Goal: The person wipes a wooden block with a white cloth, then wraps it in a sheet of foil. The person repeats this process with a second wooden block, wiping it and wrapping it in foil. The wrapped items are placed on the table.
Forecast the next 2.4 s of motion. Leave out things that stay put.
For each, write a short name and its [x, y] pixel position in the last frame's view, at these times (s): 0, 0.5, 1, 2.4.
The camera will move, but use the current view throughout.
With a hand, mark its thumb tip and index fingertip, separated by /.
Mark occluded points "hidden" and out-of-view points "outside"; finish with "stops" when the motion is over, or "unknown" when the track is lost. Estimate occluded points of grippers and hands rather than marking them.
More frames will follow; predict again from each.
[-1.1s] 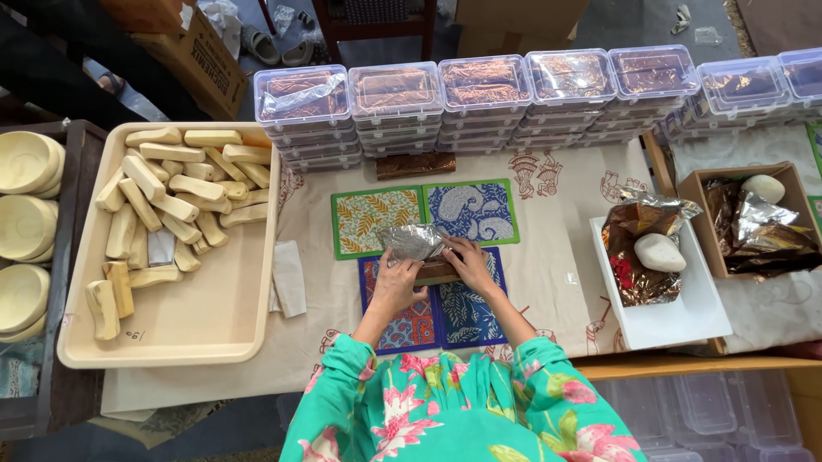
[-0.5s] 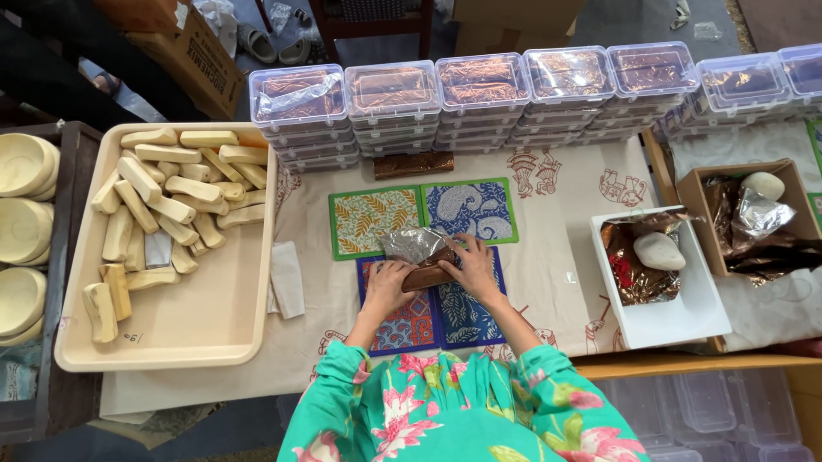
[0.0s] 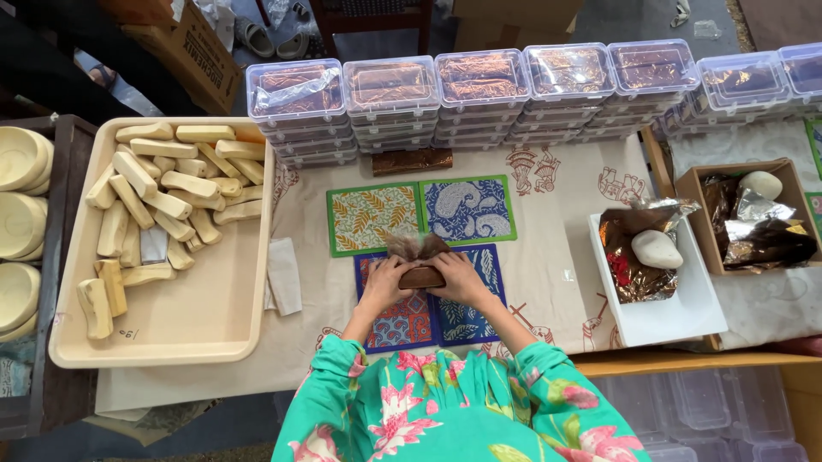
left hand: [413, 291]/[415, 265] [407, 264]/[401, 256] [410, 271]/[406, 248] [413, 274]/[417, 261]
right hand: [430, 290]/[424, 261] [429, 292]/[426, 264] [432, 294]/[431, 259] [443, 275]/[439, 262]

